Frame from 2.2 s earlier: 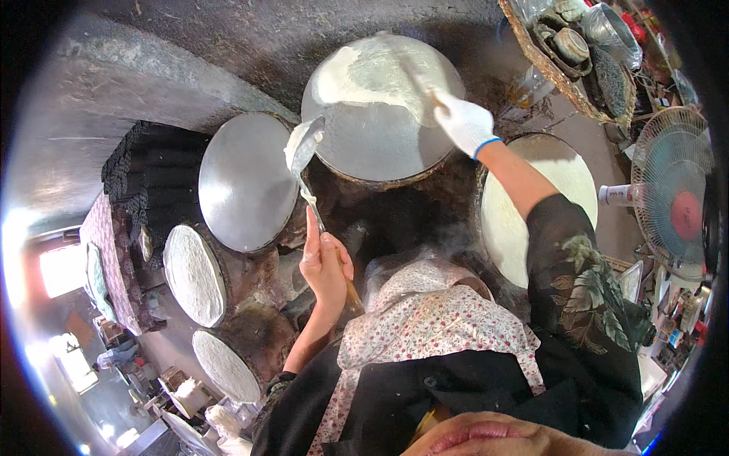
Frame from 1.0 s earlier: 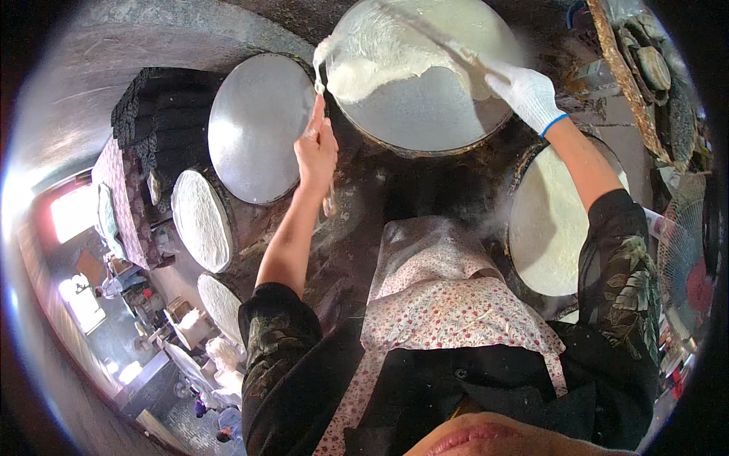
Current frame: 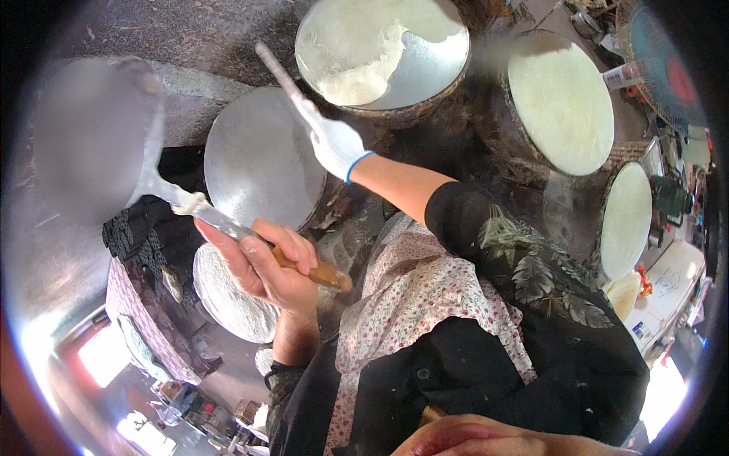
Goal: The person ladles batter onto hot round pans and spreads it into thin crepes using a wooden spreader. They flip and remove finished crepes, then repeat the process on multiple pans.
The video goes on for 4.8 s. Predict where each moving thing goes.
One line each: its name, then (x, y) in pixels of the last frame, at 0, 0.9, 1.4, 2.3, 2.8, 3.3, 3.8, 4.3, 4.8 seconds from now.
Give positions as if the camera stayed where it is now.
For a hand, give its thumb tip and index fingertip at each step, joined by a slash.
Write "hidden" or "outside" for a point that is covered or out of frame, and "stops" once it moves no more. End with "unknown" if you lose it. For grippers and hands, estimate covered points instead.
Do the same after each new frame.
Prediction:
metal ladle with wooden handle: (188, 205) (246, 220) (270, 198) (310, 156) (318, 158) (321, 54) (369, 105) (294, 131) (238, 188)
long flat spreader with wooden handle: (290, 89) (333, 103) (415, 74) (422, 40) (406, 53) (414, 68) (392, 80) (387, 107) (447, 86)
left hand: (240, 242)/(192, 215) (272, 261)/(245, 229) (299, 247)/(266, 209) (344, 213)/(309, 171) (344, 209)/(314, 173) (329, 77)/(316, 60) (369, 111)/(366, 106) (287, 167)/(295, 134) (236, 211)/(236, 189)
right hand: (324, 134)/(314, 105) (376, 133)/(368, 104) (429, 125)/(422, 98) (455, 89)/(446, 72) (434, 100)/(431, 86) (447, 103)/(446, 87) (431, 124)/(430, 109) (434, 138)/(432, 119) (447, 141)/(452, 120)

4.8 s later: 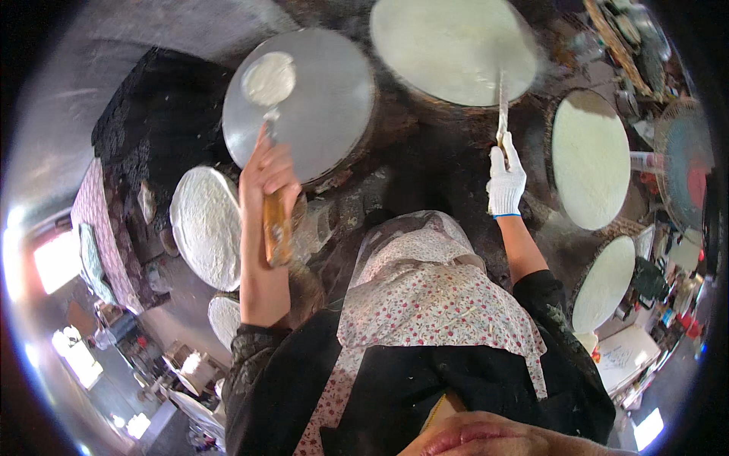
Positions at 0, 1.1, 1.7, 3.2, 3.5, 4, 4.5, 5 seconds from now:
metal ladle with wooden handle: (271, 117) (216, 137) (234, 189) (266, 211) (275, 215) (288, 217) (291, 233) (236, 188)
long flat spreader with wooden handle: (503, 105) (370, 88) (313, 78) (323, 46) (305, 81) (273, 81) (273, 128) (300, 141)
left hand: (260, 141)/(268, 118) (235, 158)/(223, 140) (253, 224)/(237, 199) (292, 244)/(269, 222) (303, 244)/(280, 225) (316, 244)/(293, 226) (318, 255)/(296, 240) (260, 205)/(243, 195)
right hand: (485, 153)/(495, 136) (367, 137)/(377, 115) (340, 121)/(346, 100) (337, 81)/(338, 74) (324, 91)/(319, 86) (315, 92)/(309, 81) (325, 113)/(315, 110) (346, 111)/(333, 105)

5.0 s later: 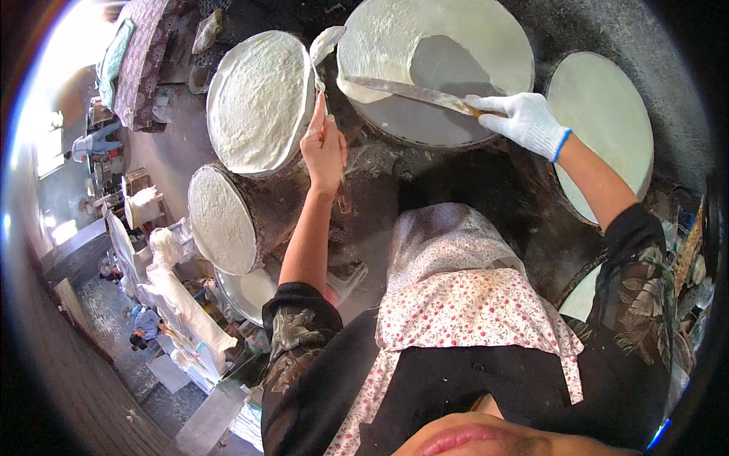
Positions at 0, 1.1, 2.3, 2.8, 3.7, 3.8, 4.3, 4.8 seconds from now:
metal ladle with wooden handle: (319, 85) (190, 197) (297, 222) (326, 233) (305, 208) (290, 203) (271, 204) (288, 216)
long flat spreader with wooden handle: (416, 93) (342, 69) (445, 104) (410, 145) (490, 117) (499, 129) (459, 79) (463, 69)
left hand: (331, 120)/(320, 96) (214, 239)/(195, 201) (309, 265)/(295, 230) (338, 278)/(323, 240) (312, 255)/(302, 219) (297, 248)/(288, 214) (277, 248)/(269, 216) (297, 258)/(288, 227)
right hand: (479, 109)/(470, 92) (344, 127)/(348, 92) (454, 177)/(458, 150) (439, 200)/(432, 174) (463, 167)/(476, 152) (466, 168)/(482, 155) (467, 134)/(480, 119) (471, 127)/(479, 108)

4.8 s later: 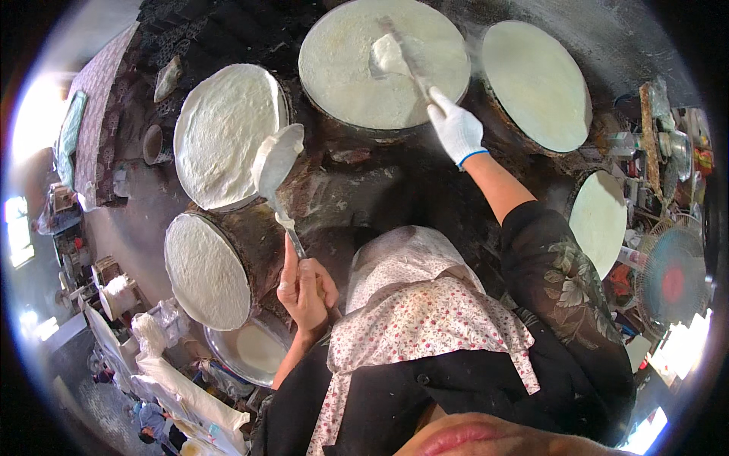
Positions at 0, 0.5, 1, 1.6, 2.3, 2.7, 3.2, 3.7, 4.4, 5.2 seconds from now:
metal ladle with wooden handle: (285, 221) (312, 227) (319, 94) (343, 129) (302, 201) (242, 305) (228, 340) (220, 345) (224, 363) (219, 339)
long flat spreader with wooden handle: (409, 62) (384, 86) (431, 93) (389, 103) (413, 74) (335, 152) (233, 111) (170, 178) (175, 270) (183, 152)
round wrinkled crepe with curled edge: (228, 135) (228, 135) (228, 135) (228, 135) (228, 135) (228, 135) (232, 135) (180, 171) (213, 231) (222, 225)
left hand: (303, 265)/(287, 234) (325, 262)/(310, 232) (320, 106)/(321, 89) (336, 135)/(333, 152) (302, 223)/(306, 228) (250, 323)/(247, 312) (242, 362)/(246, 371) (234, 365)/(241, 377) (238, 380)/(240, 385) (234, 361)/(229, 351)
right hand: (429, 108)/(431, 92) (422, 118)/(419, 104) (452, 148)/(453, 128) (440, 145)/(432, 131) (447, 123)/(446, 103) (370, 209)/(363, 187) (282, 123)/(271, 123) (183, 160)/(181, 153) (218, 293)/(209, 279) (199, 157)/(206, 151)

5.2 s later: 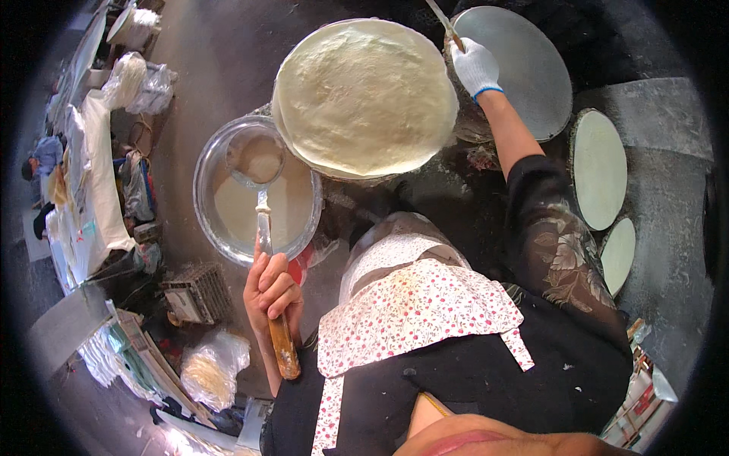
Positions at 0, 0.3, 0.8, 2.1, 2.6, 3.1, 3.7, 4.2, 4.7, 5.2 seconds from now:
metal ladle with wooden handle: (263, 210) (271, 199) (246, 210) (400, 448) (409, 433) (184, 226) (192, 193) (91, 202) (93, 221) (81, 167)
long flat spreader with wooden handle: (441, 17) (422, 16) (460, 24) (405, 420) (401, 410) (253, 256) (193, 181) (116, 215) (63, 197) (126, 78)
round crepe with browned underside: hidden hidden (373, 86) (382, 447) (382, 447) hidden hidden hidden hidden hidden
left hand: (257, 256)/(263, 237) (264, 248)/(274, 228) (237, 250)/(242, 268) (367, 446)/(350, 450) (372, 431)/(348, 440) (178, 249)/(187, 226) (196, 200)/(199, 195) (95, 204)/(94, 220) (93, 221)/(90, 238) (86, 174)/(84, 178)
right hand: (448, 41)/(451, 44) (427, 41)/(429, 37) (445, 51)/(446, 49) (368, 436)/(371, 441) (362, 415)/(374, 425) (280, 360)/(294, 335) (209, 211)/(216, 196) (131, 245)/(128, 217) (108, 245)/(92, 217) (161, 167)/(162, 125)

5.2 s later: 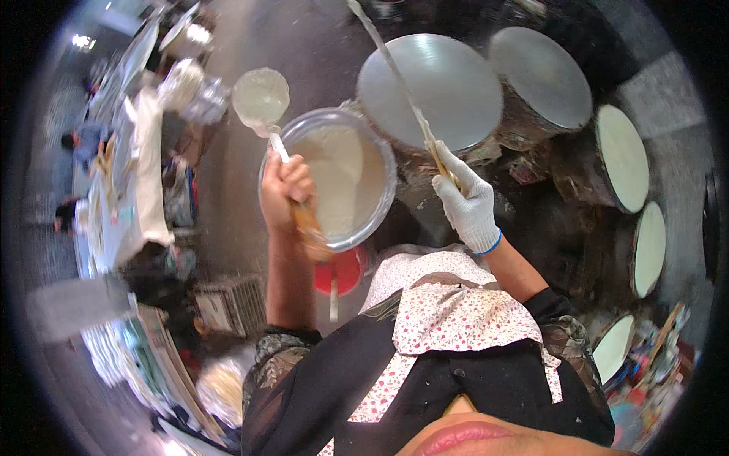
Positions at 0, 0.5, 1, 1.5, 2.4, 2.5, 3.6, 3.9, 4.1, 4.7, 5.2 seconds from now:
metal ladle with wooden handle: (277, 140) (545, 57) (561, 88) (551, 36) (496, 62) (494, 61) (507, 73) (513, 80) (520, 87) (522, 97) (509, 105)
long flat spreader with wooden handle: (399, 80) (602, 115) (594, 131) (574, 112) (587, 100) (582, 97) (556, 64) (567, 66) (542, 62) (551, 55) (537, 67)
left hand: (281, 151)/(279, 155) (532, 57)/(532, 59) (555, 100)/(560, 86) (547, 56)/(550, 40) (497, 79)/(500, 75) (493, 79)/(497, 74) (515, 95)/(515, 91) (522, 102)/(521, 97) (530, 108)/(527, 102) (532, 118)/(528, 112) (521, 124)/(513, 116)
right hand: (439, 177)/(441, 142) (590, 169)/(596, 154) (583, 172)/(588, 162) (562, 137)/(567, 137) (568, 108)/(573, 105) (570, 109)/(574, 106) (562, 94)/(562, 85) (568, 93)/(566, 84) (561, 95)/(557, 84) (568, 87)/(564, 77) (564, 98)/(556, 90)

